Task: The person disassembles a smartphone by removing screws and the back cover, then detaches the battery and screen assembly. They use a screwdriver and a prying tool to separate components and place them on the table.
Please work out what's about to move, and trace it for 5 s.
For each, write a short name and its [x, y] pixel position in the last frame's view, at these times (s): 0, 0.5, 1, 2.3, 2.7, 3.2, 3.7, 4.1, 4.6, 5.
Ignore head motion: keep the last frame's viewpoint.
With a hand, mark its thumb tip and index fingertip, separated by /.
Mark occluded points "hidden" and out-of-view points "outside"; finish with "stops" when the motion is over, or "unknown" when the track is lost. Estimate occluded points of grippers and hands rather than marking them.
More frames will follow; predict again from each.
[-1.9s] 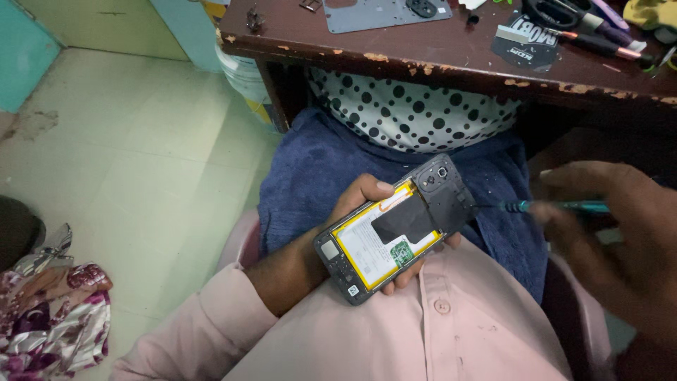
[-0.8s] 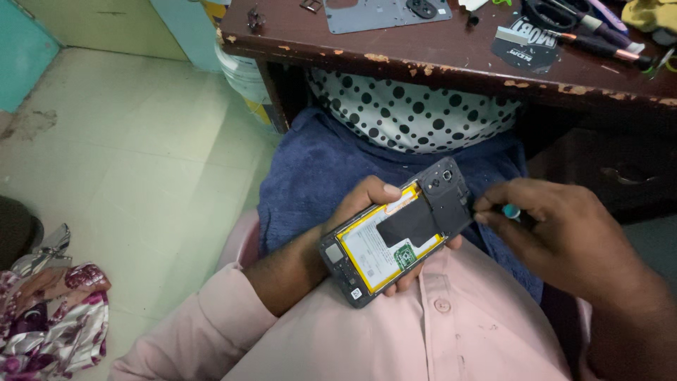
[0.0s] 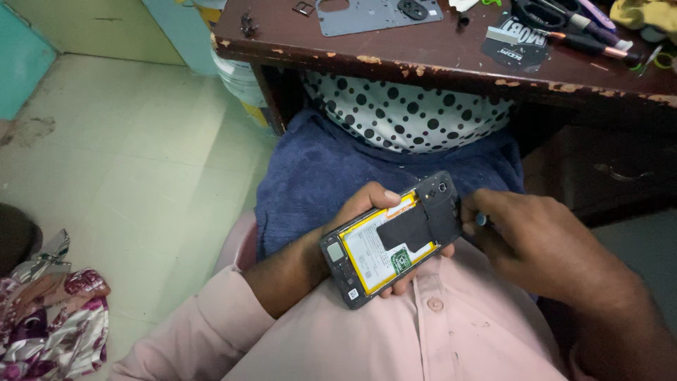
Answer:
opened smartphone with yellow-edged battery: [394, 239] [397, 239] [395, 235] [389, 223] [387, 221] [392, 225] [398, 234] [399, 237] [401, 239] [398, 243]
teal precision screwdriver: [479, 220] [477, 217] [477, 212] [488, 84] outside [554, 154] [566, 172] [549, 179] [526, 179] [516, 180]
left hand: [393, 198]/[451, 227] [395, 197]/[451, 229] [393, 193]/[450, 226] [377, 180]/[447, 205] [374, 175]/[442, 221] [382, 176]/[450, 214] [391, 188]/[454, 235] [394, 191]/[454, 234] [396, 194]/[455, 233] [398, 199]/[453, 242]
right hand: [476, 240]/[472, 217] [468, 238]/[470, 207] [464, 232]/[471, 206] [464, 100]/[469, 106] outside [585, 107]/[563, 94] [574, 163]/[609, 145] [547, 169]/[590, 144] [535, 170]/[533, 141] [525, 179]/[507, 130]

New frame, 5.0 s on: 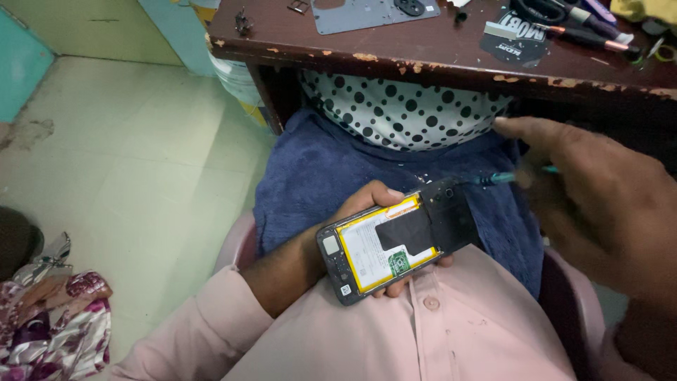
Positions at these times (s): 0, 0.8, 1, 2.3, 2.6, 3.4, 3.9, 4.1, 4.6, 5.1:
teal precision screwdriver: [515, 176] [516, 172] [512, 172] [520, 165] [523, 164] [546, 93] outside outside outside [527, 110]
left hand: [396, 196]/[453, 239] [395, 199]/[446, 253] [394, 197]/[452, 239] [390, 192]/[451, 235] [393, 192]/[453, 234] [393, 189]/[453, 226] [395, 189]/[455, 225] [393, 187]/[451, 226] stops
right hand: [525, 174]/[506, 125] [519, 167]/[510, 103] [522, 168]/[511, 106] [519, 172]/[519, 115] [525, 185]/[538, 133] [544, 103]/[566, 63] outside outside outside [512, 107]/[575, 67]

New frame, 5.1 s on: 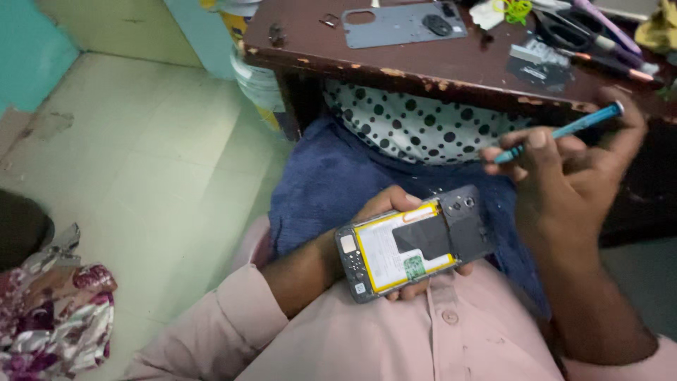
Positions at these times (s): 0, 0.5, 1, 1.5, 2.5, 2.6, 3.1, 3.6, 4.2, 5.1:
teal precision screwdriver: [550, 135] [560, 170] [535, 192] [531, 198] [526, 190] [526, 189] [535, 186] [535, 187] [570, 183] [490, 185]
left hand: [414, 202]/[465, 246] [414, 201]/[469, 247] [416, 202]/[467, 254] [416, 202]/[468, 255] [413, 205]/[469, 250] [415, 205]/[467, 253] [417, 202]/[466, 255] [417, 205]/[471, 253] [415, 204]/[470, 249] [422, 209]/[466, 261]
right hand: [536, 132]/[599, 99] [534, 169]/[615, 139] [535, 185]/[557, 170] [544, 193]/[540, 167] [536, 195]/[528, 168] [534, 216]/[535, 174] [526, 210]/[533, 166] [537, 210]/[533, 161] [571, 165]/[586, 131] [479, 210]/[480, 201]

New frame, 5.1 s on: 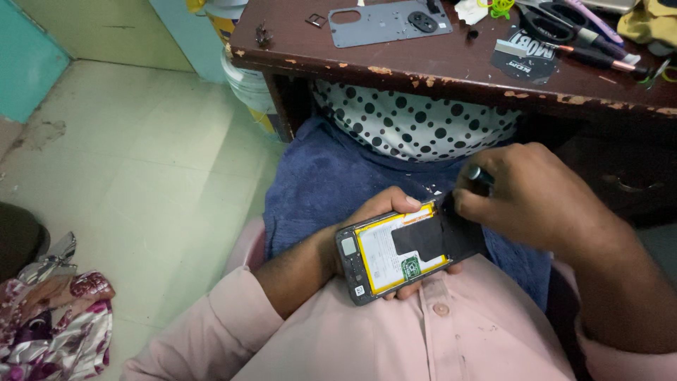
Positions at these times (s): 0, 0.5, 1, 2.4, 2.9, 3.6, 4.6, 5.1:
opened smartphone with yellow-edged battery: [411, 247] [414, 248] [412, 247] [353, 205] [277, 165] [297, 171] [305, 170] [307, 168]
teal precision screwdriver: [476, 177] [470, 175] [465, 179] hidden [498, 49] [512, 60] stops
left hand: [412, 204]/[457, 253] [413, 204]/[457, 257] [413, 205]/[459, 257] [335, 160]/[409, 165] [245, 129]/[330, 107] [276, 137]/[345, 124] [290, 138]/[349, 131] [292, 137]/[349, 129]
right hand: [467, 202]/[468, 193] [452, 200]/[465, 191] [463, 205]/[462, 193] [516, 175]/[507, 176] [502, 57]/[484, 32] [407, 180]/[402, 172] [393, 176]/[399, 180] [394, 177]/[403, 182]

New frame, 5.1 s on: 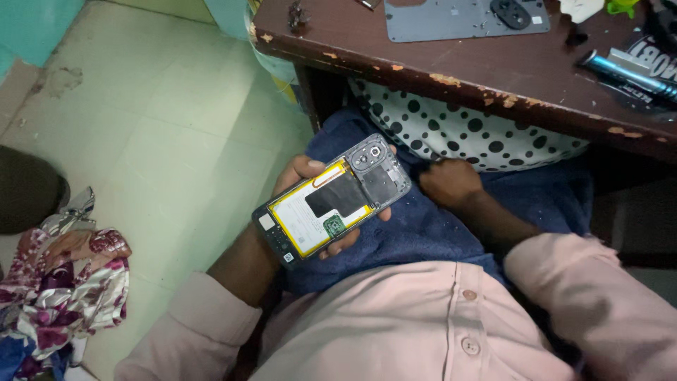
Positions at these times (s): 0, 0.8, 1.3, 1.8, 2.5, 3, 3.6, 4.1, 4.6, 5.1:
opened smartphone with yellow-edged battery: [332, 200] [336, 201] [337, 203] [339, 202] [342, 203] [340, 203] [340, 201] [358, 241] [377, 255] [475, 273]
left hand: [316, 163]/[389, 151] [325, 164]/[394, 153] [325, 166]/[392, 159] [328, 166]/[392, 157] [331, 166]/[393, 161] [329, 167]/[393, 159] [326, 163]/[394, 179] [341, 197]/[420, 221] [364, 204]/[453, 244] [430, 212]/[534, 230]
right hand: [429, 184]/[437, 189] [438, 181]/[439, 183] [430, 184]/[435, 188] [423, 179]/[426, 178] [424, 181]/[431, 182] [421, 191]/[421, 180] [445, 185]/[429, 168] [494, 14]/outside outside outside

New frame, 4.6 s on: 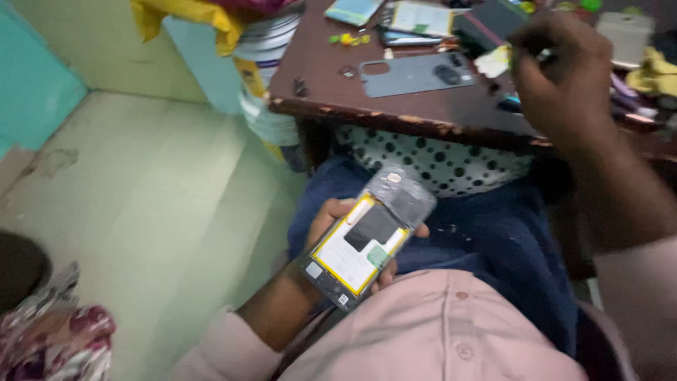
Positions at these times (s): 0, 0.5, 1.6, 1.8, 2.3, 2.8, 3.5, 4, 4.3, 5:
opened smartphone with yellow-edged battery: [369, 237] [440, 236] [433, 252] [432, 252] [428, 267] [426, 306] [431, 310] [431, 309] [430, 301] [440, 301]
small silver prying blade: [513, 98] [513, 98] [523, 91] [522, 88] [541, 213] [508, 258] [497, 264] stops
left hand: [356, 198]/[423, 223] [402, 195]/[472, 201] [403, 208]/[469, 219] [402, 208]/[469, 220] [416, 230]/[455, 241] [441, 241]/[457, 269] [453, 250]/[464, 254] [453, 249]/[460, 250] [459, 254]/[461, 246] [466, 258]/[466, 245]
right hand: [526, 58]/[523, 50] [591, 146]/[590, 120] [531, 99]/[534, 88] [529, 97]/[533, 89] [540, 220]/[549, 190] [515, 277]/[514, 239] [501, 274]/[499, 252] [504, 275]/[500, 257] [500, 275]/[494, 257] [502, 272]/[490, 263]

